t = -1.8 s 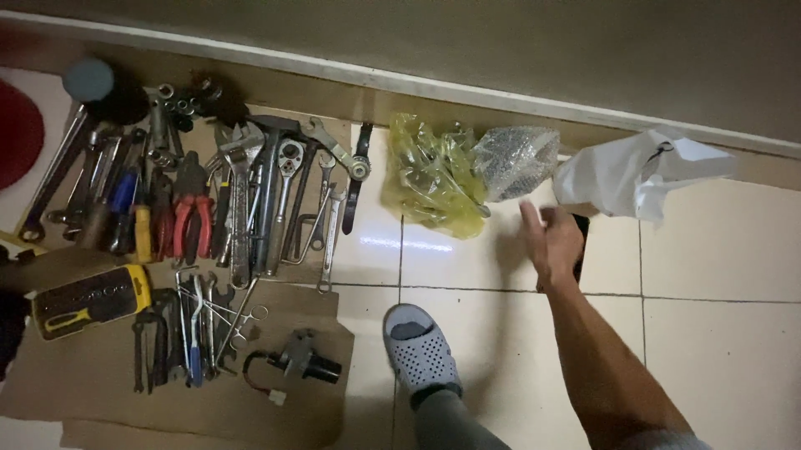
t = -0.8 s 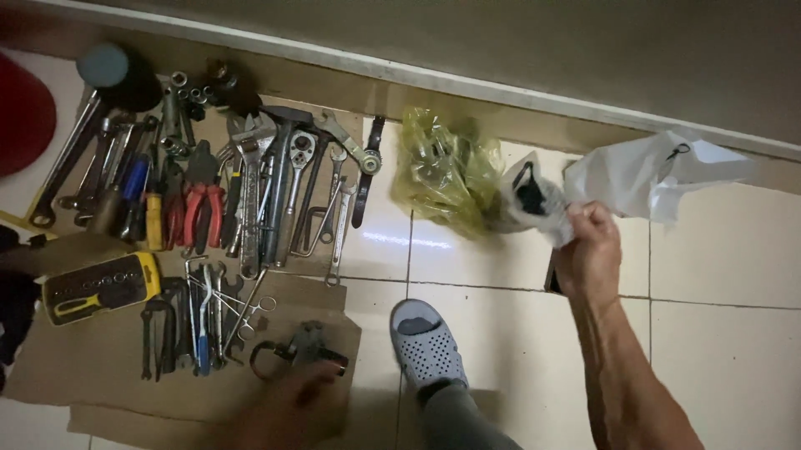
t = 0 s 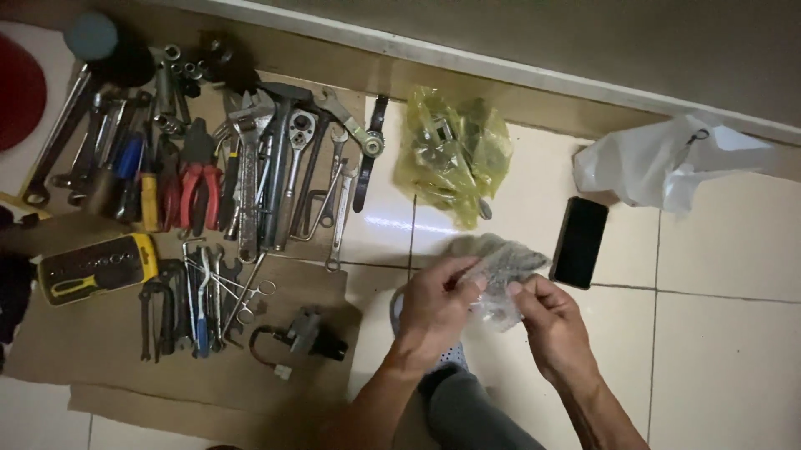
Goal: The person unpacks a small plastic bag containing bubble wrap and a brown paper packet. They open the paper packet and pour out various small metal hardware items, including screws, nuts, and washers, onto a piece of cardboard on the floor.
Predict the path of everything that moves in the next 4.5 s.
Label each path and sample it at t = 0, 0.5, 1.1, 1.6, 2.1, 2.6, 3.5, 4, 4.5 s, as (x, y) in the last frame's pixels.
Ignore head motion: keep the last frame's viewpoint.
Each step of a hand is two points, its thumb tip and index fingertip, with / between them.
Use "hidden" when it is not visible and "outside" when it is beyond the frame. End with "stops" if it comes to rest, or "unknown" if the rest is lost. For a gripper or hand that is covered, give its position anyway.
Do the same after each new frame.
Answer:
clear bubble wrap bag: (498, 278) (434, 253) (443, 263) (446, 269) (421, 252) (454, 272) (444, 255) (458, 266) (466, 270)
black part with coiled cable: hidden hidden hidden (457, 281) (562, 233) (490, 271) stops
left hand: (480, 273)/(487, 260) (426, 287)/(418, 268) (424, 296)/(401, 260) (423, 294)/(413, 262) (402, 293)/(393, 260) (439, 315)/(419, 267) (441, 303)/(424, 265) (493, 330)/(479, 277) (433, 298)/(407, 258)
right hand: (512, 287)/(525, 310) (441, 279)/(435, 279) (471, 268)/(480, 264) (464, 267)/(464, 257) (617, 208)/(602, 216) (509, 256)/(517, 246) (455, 299)/(456, 299) (491, 302)/(492, 313) (457, 276)/(467, 271)

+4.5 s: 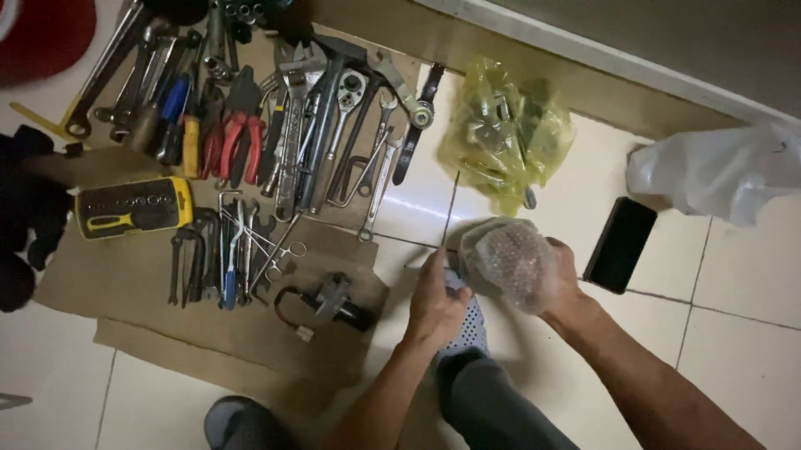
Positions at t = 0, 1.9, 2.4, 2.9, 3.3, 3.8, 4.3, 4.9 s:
clear bubble wrap bag: (507, 260) (454, 231) (440, 180) (437, 147) stops
brown paper packet: hidden (595, 180) (509, 204) (427, 255) (429, 258) (408, 251) (402, 264) (417, 275)
small black printed box: hidden hidden hidden (428, 259) (456, 244) (495, 223) (482, 237) (464, 225)
left hand: (474, 283)/(449, 240) (438, 273)/(418, 270) (443, 219)/(441, 213) (382, 226)/(436, 218) (388, 233)/(434, 220) (361, 220)/(395, 217) (365, 217)/(405, 217) (368, 239)/(418, 235)
right hand: (497, 265)/(507, 261) (687, 187)/(689, 190) (539, 196)/(543, 208) (448, 265)/(455, 249) (433, 274)/(454, 256) (506, 241)/(508, 235) (483, 240)/(491, 232) (439, 289)/(438, 270)

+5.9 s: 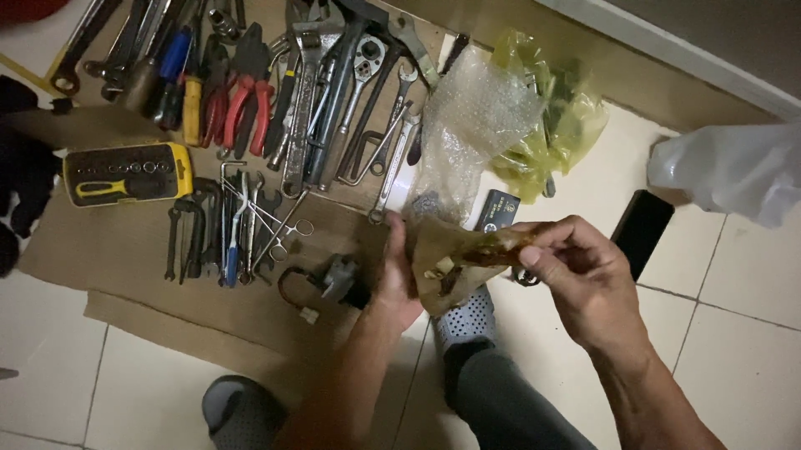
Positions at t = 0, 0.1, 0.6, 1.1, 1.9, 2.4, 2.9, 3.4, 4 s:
brown paper packet: (448, 265) (448, 266) (430, 258) (427, 254) (430, 258) (395, 251) (391, 257) (413, 257) (413, 263)
small amber plastic packet: (498, 249) (501, 248) (516, 226) (507, 221) (510, 213) stops
small metal clip: hidden (460, 296) (438, 293) (437, 283) (500, 252) (465, 242) hidden hidden hidden
left hand: (388, 219)/(452, 223) (389, 216)/(452, 223) (384, 206)/(436, 213) (375, 204)/(420, 215) (371, 220)/(435, 217) (347, 207)/(391, 206) (336, 200)/(381, 212) (348, 217)/(412, 209) (348, 220)/(421, 216)
right hand: (524, 254)/(529, 254) (530, 249)/(535, 247) (539, 225)/(542, 217) (506, 243)/(515, 228) (506, 268)/(501, 256) (484, 248)/(481, 248) (468, 240)/(470, 232) (430, 271)/(441, 265) (458, 276)/(447, 268)

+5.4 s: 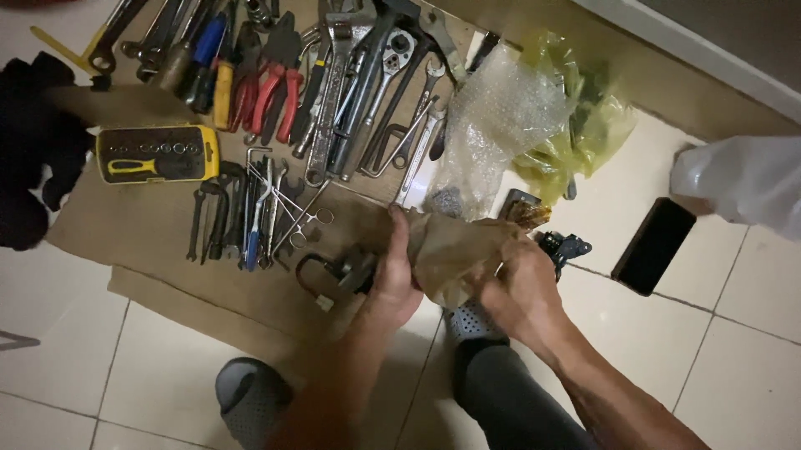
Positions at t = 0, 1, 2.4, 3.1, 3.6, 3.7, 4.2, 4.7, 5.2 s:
brown paper packet: (453, 256) (196, 339) (274, 337) (282, 337) (323, 337) (326, 335) (312, 313) (297, 317) (269, 346)
ignition switch with wire: (353, 271) (353, 271) (477, 199) stops
large hex key: (499, 267) (335, 257) (284, 259) stops
dark hex key: hidden hidden hidden hidden hidden hidden (291, 325) (320, 283) (273, 289)
silver hex key: hidden hidden hidden hidden hidden hidden (313, 321) (298, 325) (272, 344)
left hand: (400, 208)/(448, 211) (106, 288)/(185, 277) (227, 304)/(274, 286) (239, 288)/(296, 274) (289, 303)/(328, 301) (300, 313)/(327, 307) (285, 313)/(296, 291) (269, 326)/(288, 310) (238, 339)/(268, 325)
right hand: (469, 270)/(474, 255) (319, 243)/(322, 232) (479, 199)/(496, 185) (310, 352)/(286, 358) (357, 343)/(383, 349) (367, 341)/(386, 347) (324, 339)/(326, 335) (341, 298)/(350, 298) (305, 298)/(313, 285)

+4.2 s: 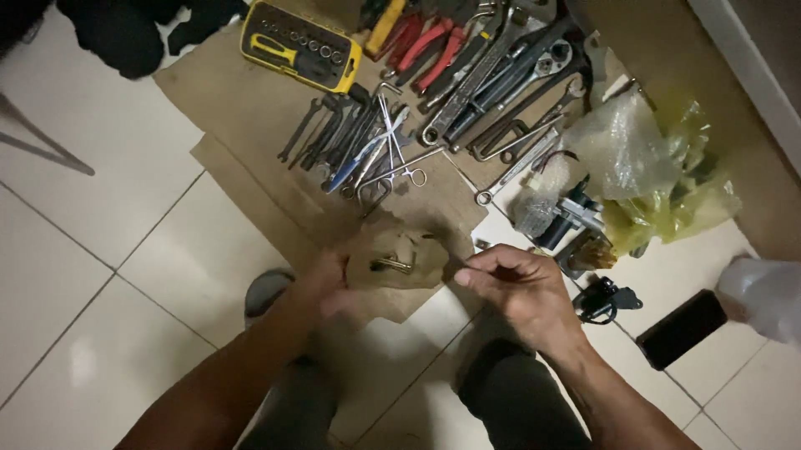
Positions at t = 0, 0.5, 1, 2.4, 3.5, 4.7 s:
brown paper packet: (394, 256) (381, 254) (357, 268) (384, 270) (349, 261) (362, 272)
dark hex key: (444, 251) (449, 228) (413, 213) stops
silver hex key: (393, 264) (379, 261) (362, 267) (397, 274) (425, 222) hidden
left hand: (374, 245)/(384, 230) (355, 251)/(373, 244) (336, 249)/(360, 248) (373, 294)/(370, 238) (324, 234)/(341, 231) (351, 239)/(389, 261)
right hand: (455, 278)/(457, 275) (453, 251)/(457, 255) (432, 236)/(436, 228) (411, 285)/(400, 275) (434, 236)/(432, 238) (392, 284)/(373, 265)

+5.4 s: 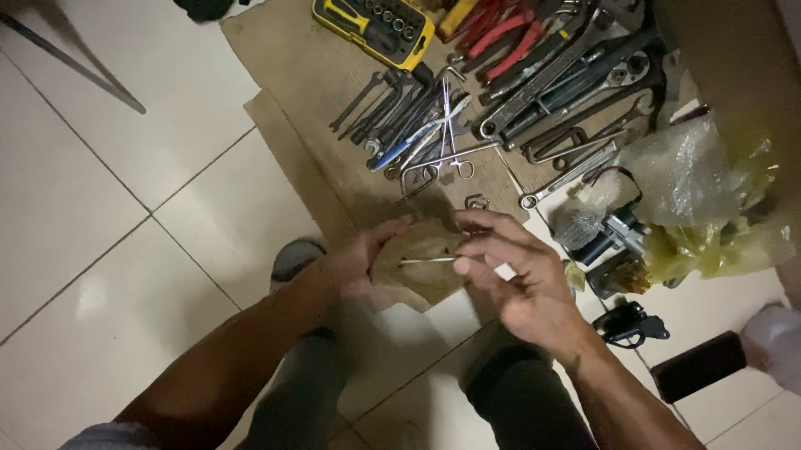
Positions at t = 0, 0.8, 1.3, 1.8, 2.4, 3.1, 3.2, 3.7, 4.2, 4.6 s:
brown paper packet: (419, 260) (405, 239) (413, 242) (415, 247) (429, 254) (420, 242) (418, 242) (413, 259) (424, 270) (422, 260)
thin silver hex key: (428, 260) (489, 215) (478, 215) stops
left hand: (417, 216)/(439, 239) (355, 220)/(377, 218) (379, 196)/(389, 215) (403, 214)/(421, 233) (413, 211)/(431, 232) (395, 215)/(415, 220) (395, 216)/(413, 216) (414, 211)/(439, 235) (421, 228)/(436, 257) (411, 223)/(416, 239)
right hand: (463, 263)/(455, 262) (502, 235)/(502, 231) (490, 284)/(473, 274) (456, 264)/(466, 253) (473, 258)/(471, 256) (504, 259)/(494, 254) (507, 258)/(500, 258) (459, 272)/(427, 258) (436, 276)/(436, 285) (426, 278)/(445, 284)

